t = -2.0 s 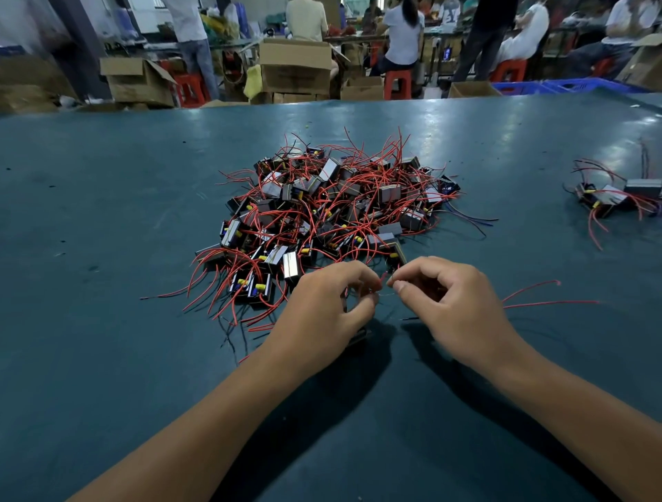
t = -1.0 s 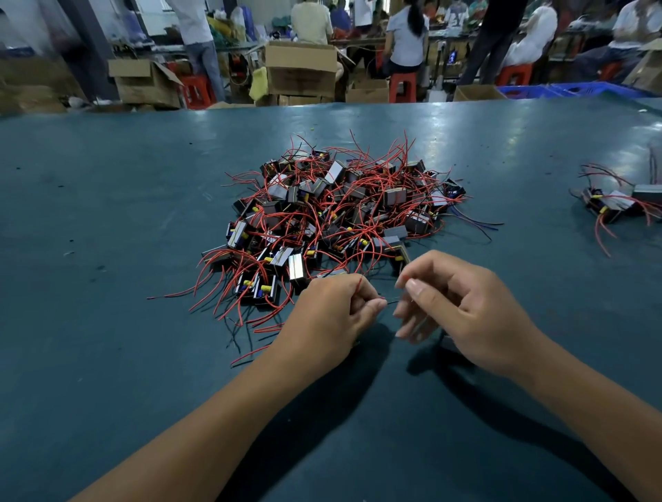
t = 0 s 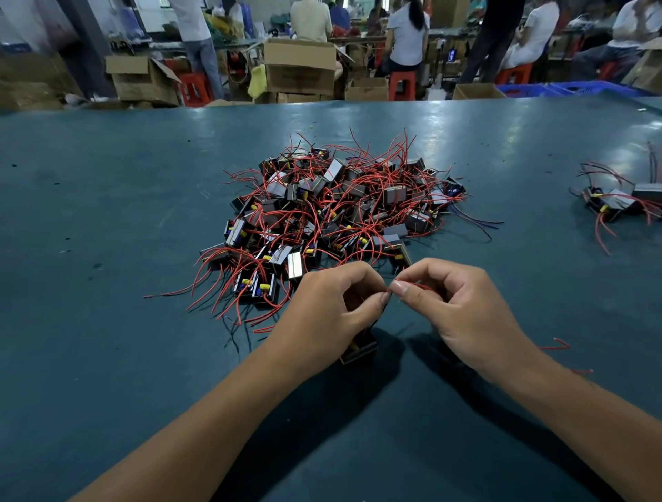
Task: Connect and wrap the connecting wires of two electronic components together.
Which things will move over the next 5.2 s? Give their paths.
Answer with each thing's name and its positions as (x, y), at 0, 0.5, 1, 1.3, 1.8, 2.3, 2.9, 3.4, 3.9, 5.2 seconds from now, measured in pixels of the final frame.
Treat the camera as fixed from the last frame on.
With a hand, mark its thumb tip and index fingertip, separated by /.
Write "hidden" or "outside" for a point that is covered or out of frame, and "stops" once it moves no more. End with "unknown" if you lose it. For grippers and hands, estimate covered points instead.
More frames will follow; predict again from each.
left hand: (386, 295)/(384, 300) (391, 293)/(389, 294) (389, 282)/(381, 281) (392, 291)/(381, 293) (382, 297)/(377, 318) (385, 290)/(386, 284) (386, 288)/(379, 305) (380, 300)/(374, 312) (387, 296)/(384, 287) (387, 290)/(382, 308)
right hand: (391, 284)/(393, 290) (393, 284)/(394, 290) (391, 297)/(389, 298) (392, 303)/(390, 305) (388, 300)/(389, 304) (398, 299)/(395, 299) (392, 298)/(388, 298) (391, 290)/(399, 302) (399, 293)/(396, 294) (391, 302)/(387, 301)

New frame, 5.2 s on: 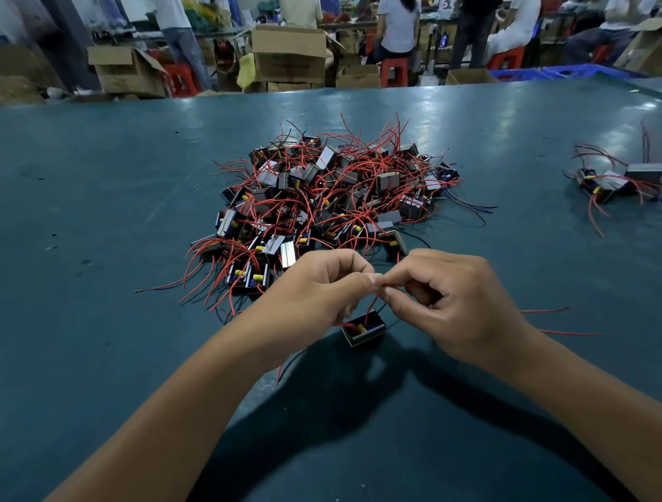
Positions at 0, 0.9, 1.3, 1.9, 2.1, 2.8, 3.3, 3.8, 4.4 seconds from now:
black box module with red and black wires: (363, 329) (364, 330) (371, 342) (369, 342) (367, 340) (375, 342) (385, 351) (384, 376) (377, 402)
left hand: (380, 275)/(375, 294) (371, 278)/(364, 281) (368, 276)/(366, 285) (365, 273)/(369, 276) (368, 272)/(374, 278) (390, 311)/(397, 275) (397, 327)/(425, 314) (427, 332)/(439, 287) (417, 359)/(414, 355)
right hand: (384, 287)/(379, 287) (381, 286)/(383, 292) (380, 286)/(384, 294) (383, 283)/(386, 290) (383, 281)/(384, 290) (410, 270)/(411, 267) (433, 252)/(427, 243) (436, 247)/(419, 246) (410, 245)/(395, 260)

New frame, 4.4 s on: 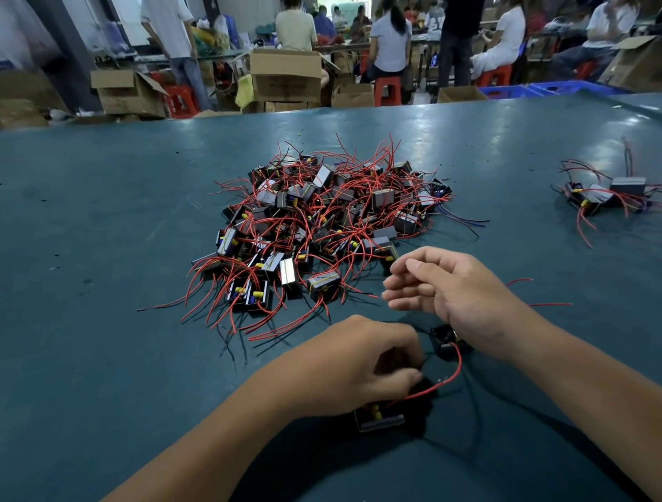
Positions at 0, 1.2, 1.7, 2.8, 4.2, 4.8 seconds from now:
black box module with red and black wires: (379, 416) (358, 356) (363, 353) (369, 352) (376, 348) (377, 344)
left hand: (417, 372)/(414, 368) (378, 293)/(378, 301) (382, 295)/(380, 302) (378, 281)/(377, 274) (384, 290)/(375, 304) (374, 288)/(378, 278)
right hand: (407, 261)/(393, 275) (401, 272)/(398, 288) (387, 279)/(388, 287) (378, 284)/(384, 290) (391, 292)/(391, 293) (389, 292)/(391, 295)

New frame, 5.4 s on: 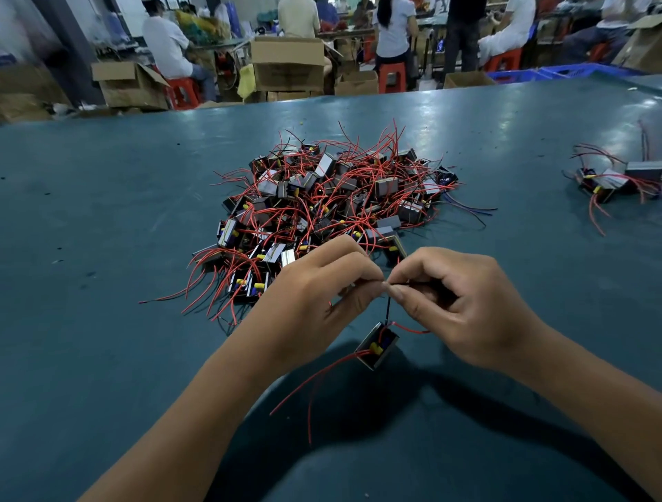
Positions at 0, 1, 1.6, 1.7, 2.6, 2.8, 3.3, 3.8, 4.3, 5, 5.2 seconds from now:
black box module with red and black wires: hidden hidden hidden hidden (361, 347) (391, 339) (375, 301) (398, 263) hidden hidden hidden
black box module with red and black wires: hidden hidden hidden hidden hidden (454, 302) (439, 299) (412, 282) (416, 305) (425, 301) (422, 300)
left hand: (377, 275)/(370, 279) (374, 301)/(365, 309) (378, 274)/(373, 276) (382, 275)/(372, 282) (382, 290)/(379, 301) (369, 285)/(369, 275) (396, 313)/(362, 296) (383, 284)/(377, 291) (413, 298)/(373, 300) (425, 319)/(402, 277) (424, 314)/(398, 288)
right hand: (390, 288)/(390, 290) (385, 288)/(386, 289) (387, 284)/(391, 289) (388, 284)/(392, 289) (391, 269)/(396, 272) (418, 247)/(425, 245) (421, 309)/(423, 245) (404, 284)/(395, 275) (395, 274)/(385, 283) (385, 273)/(374, 290) (380, 276)/(373, 299)

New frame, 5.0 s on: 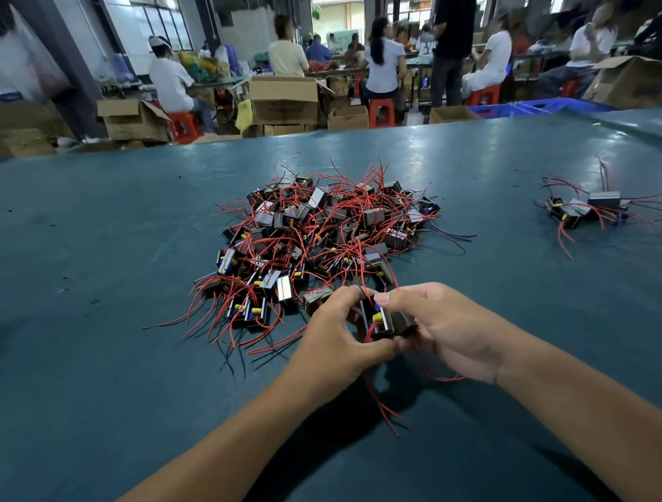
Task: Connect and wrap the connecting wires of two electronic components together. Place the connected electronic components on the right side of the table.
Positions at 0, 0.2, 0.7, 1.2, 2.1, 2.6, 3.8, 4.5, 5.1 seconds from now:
black box module with red and black wires: (374, 318) (372, 319) (461, 254) (527, 206) stops
black box module with red and black wires: (400, 321) (398, 320) (477, 261) (559, 216) stops
black box module with red and black wires: (317, 298) (317, 298) (317, 298) (317, 298) (321, 296) (314, 282) (344, 342) (343, 343) (349, 340)
black box module with red and black wires: (383, 275) (383, 275) (383, 275) (383, 275) (386, 268) (424, 235) (399, 303) (394, 298) (394, 298)
left hand: (408, 339)/(388, 300) (407, 334)/(384, 311) (403, 328)/(394, 297) (396, 327)/(395, 320) (322, 296)/(320, 283) (305, 280)/(311, 272) (336, 328)/(348, 331) (352, 319)/(362, 317) (346, 334)/(362, 311)
right hand: (370, 297)/(361, 313) (366, 300)/(361, 321) (453, 237)/(456, 251) (480, 202)/(477, 191) (385, 267)/(386, 265) (430, 231)/(428, 227) (390, 297)/(420, 303) (361, 299)/(374, 301) (388, 320)/(396, 322)

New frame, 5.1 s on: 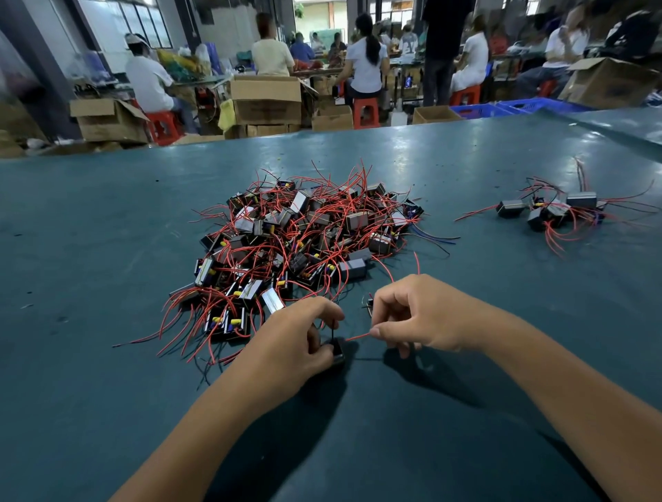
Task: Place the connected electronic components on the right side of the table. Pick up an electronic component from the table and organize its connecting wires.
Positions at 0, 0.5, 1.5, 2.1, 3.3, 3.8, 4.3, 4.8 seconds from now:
black box module with red and black wires: (376, 306) (376, 306) (378, 310) (379, 310) (376, 338) stops
left hand: (329, 346)/(345, 321) (308, 332)/(336, 302) (336, 340)/(334, 329) (333, 351)/(340, 338) (360, 333)/(348, 319) (353, 317)/(340, 322) (353, 334)/(346, 336) (351, 319)/(337, 321)
right hand: (371, 330)/(379, 331) (387, 318)/(396, 321) (385, 294)/(383, 299) (381, 302)/(380, 287) (362, 327)/(366, 327) (362, 329)/(368, 330) (373, 322)/(380, 322) (369, 329)/(365, 314)

